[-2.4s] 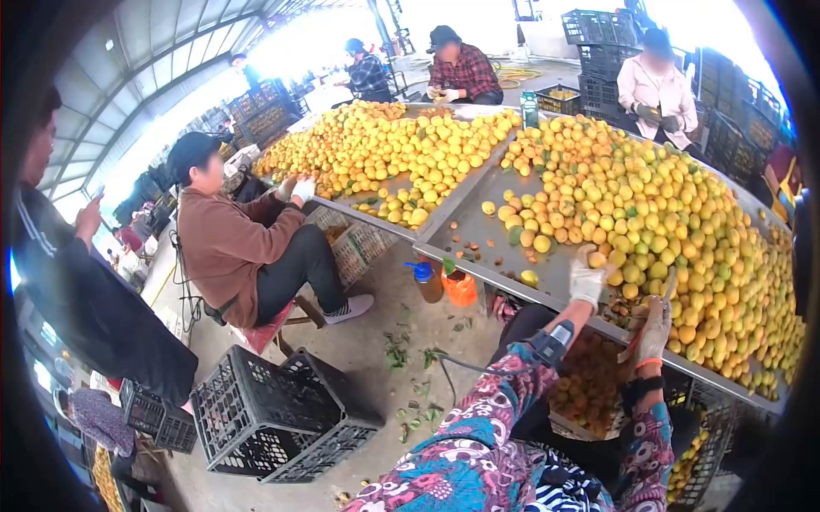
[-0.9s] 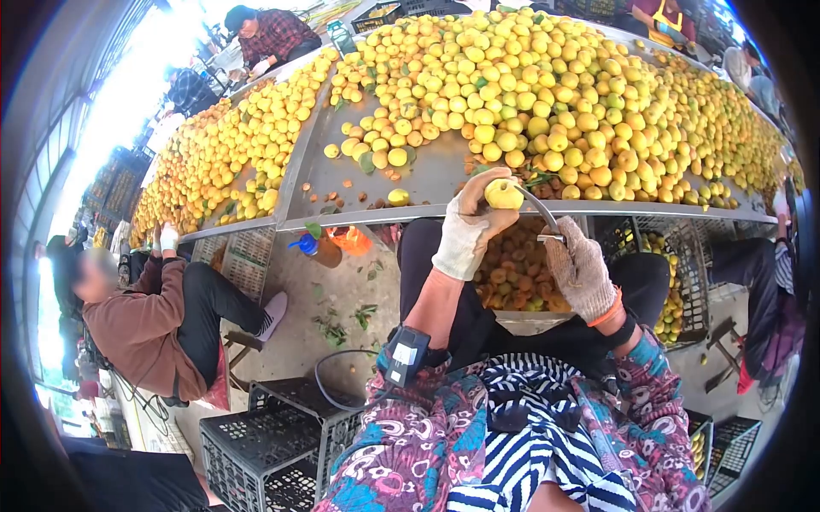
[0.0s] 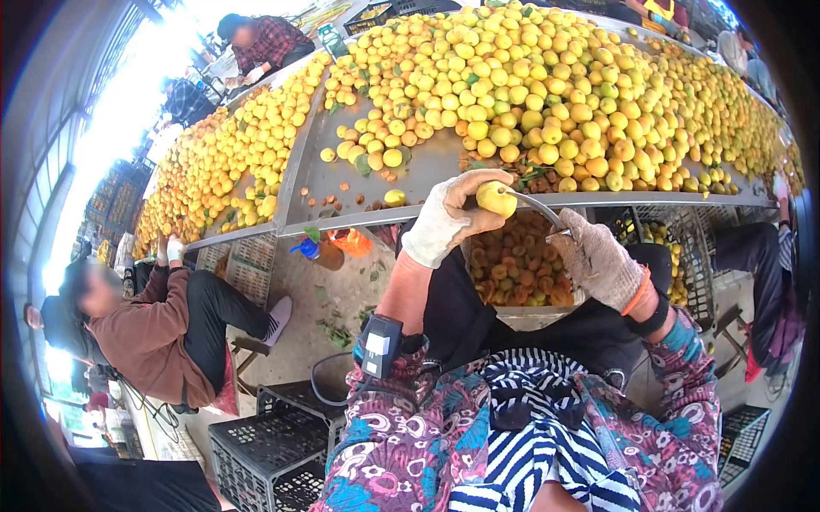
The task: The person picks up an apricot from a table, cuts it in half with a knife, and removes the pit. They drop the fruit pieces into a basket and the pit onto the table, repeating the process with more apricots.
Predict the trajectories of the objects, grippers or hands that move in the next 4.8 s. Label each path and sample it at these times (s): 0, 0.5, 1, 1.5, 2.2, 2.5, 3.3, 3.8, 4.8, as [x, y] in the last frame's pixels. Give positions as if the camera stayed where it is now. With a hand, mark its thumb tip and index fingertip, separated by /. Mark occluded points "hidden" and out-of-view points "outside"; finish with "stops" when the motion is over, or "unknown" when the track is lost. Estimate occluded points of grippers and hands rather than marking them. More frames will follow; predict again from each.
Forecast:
curved knife with red handle: [555, 221] [555, 211] [555, 215] [551, 193] [536, 203] [530, 205] [543, 218] [541, 218] [610, 202]
yellow apricot: [496, 198] [525, 181] [528, 204] [546, 200] [536, 212] [534, 213] [533, 202] [541, 208] [546, 221]
left hand: [503, 225]/[508, 180] [524, 183]/[528, 162] [530, 199]/[536, 181] [528, 185]/[562, 189] [540, 201]/[541, 206] [530, 205]/[539, 208] [507, 181]/[539, 194] [531, 191]/[546, 193] [534, 203]/[553, 200]
right hand: [557, 243]/[557, 229] [549, 231]/[549, 210] [557, 237]/[546, 222] [552, 225]/[553, 206] [541, 239]/[536, 216] [535, 242]/[530, 225] [544, 233]/[551, 206] [541, 244]/[529, 224] [597, 215]/[586, 215]

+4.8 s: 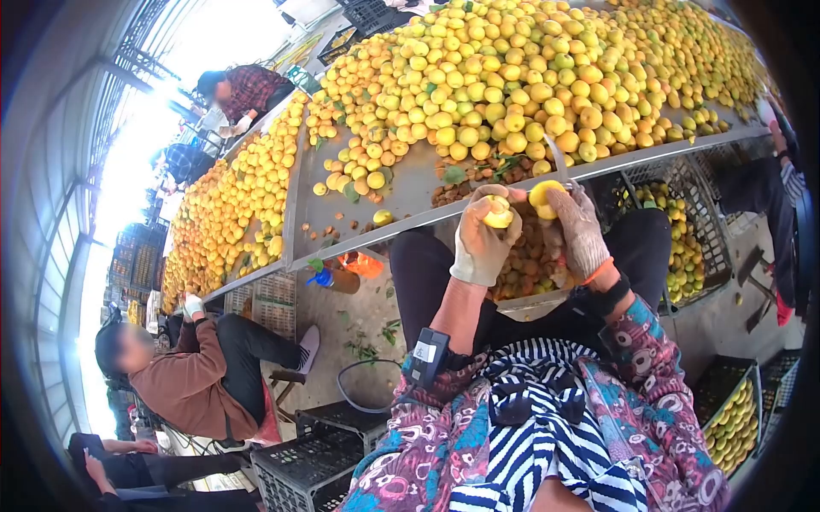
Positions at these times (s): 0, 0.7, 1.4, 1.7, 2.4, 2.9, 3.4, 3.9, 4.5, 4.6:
curved knife with red handle: [564, 177] [571, 108] [518, 83] [502, 82] [488, 96] [464, 135] [458, 140] [458, 140] [491, 102] [499, 99]
yellow apricot: [500, 212] [508, 214] [498, 175] [488, 168] [465, 154] [450, 145] [450, 148] [449, 152] [485, 179] [503, 194]
left hand: [480, 199]/[503, 190] [518, 221]/[500, 193] [499, 172]/[495, 164] [482, 150]/[490, 156] [456, 137]/[467, 144] [435, 129]/[455, 141] [451, 145]/[460, 147] [431, 138]/[450, 139] [485, 159]/[494, 166] [503, 176]/[507, 172]
right hand: [550, 194]/[544, 197] [566, 113]/[534, 123] [499, 109]/[496, 98] [488, 100]/[483, 94] [480, 106]/[475, 111] [459, 149]/[460, 139] [457, 161]/[458, 142] [453, 163]/[455, 156] [485, 112]/[483, 116] [493, 107]/[491, 113]

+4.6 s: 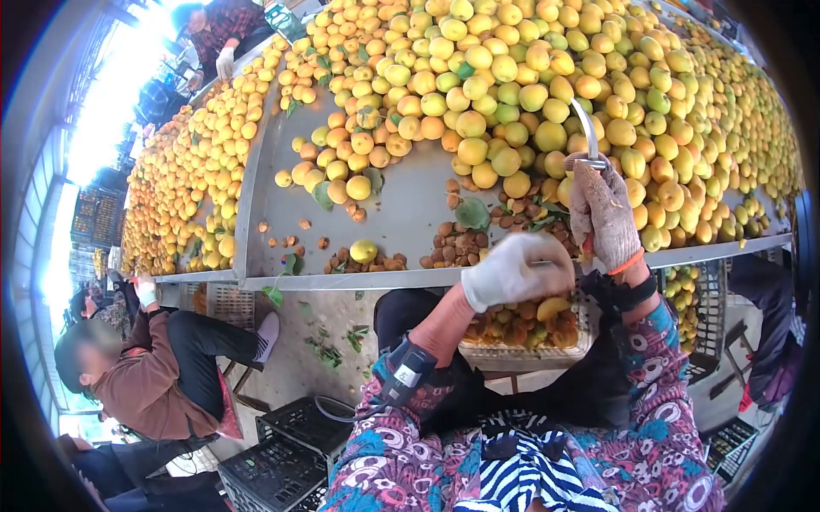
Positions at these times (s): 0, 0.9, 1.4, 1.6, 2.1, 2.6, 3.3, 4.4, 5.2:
curved knife with red handle: [593, 154] [543, 204] [541, 227] [543, 239] [545, 248] [534, 250] [488, 202] [455, 193] [461, 223]
yellow apricot: hidden [490, 193] [489, 209] [491, 220] [503, 230] [491, 237] [445, 206] [443, 189] [469, 198]
left hand: [562, 281]/[566, 272] [503, 210]/[485, 173] [498, 227]/[494, 183] [511, 246]/[505, 198] [510, 256]/[518, 216] [504, 266]/[513, 221] [428, 209]/[465, 184] [423, 192]/[460, 178] [453, 190]/[471, 181]
right hand: [582, 166]/[572, 167] [544, 226]/[543, 216] [543, 254]/[547, 243] [548, 265]/[557, 257] [554, 274]/[558, 255] [542, 277]/[551, 267] [480, 224]/[478, 202] [455, 217]/[461, 200] [456, 245]/[456, 246]

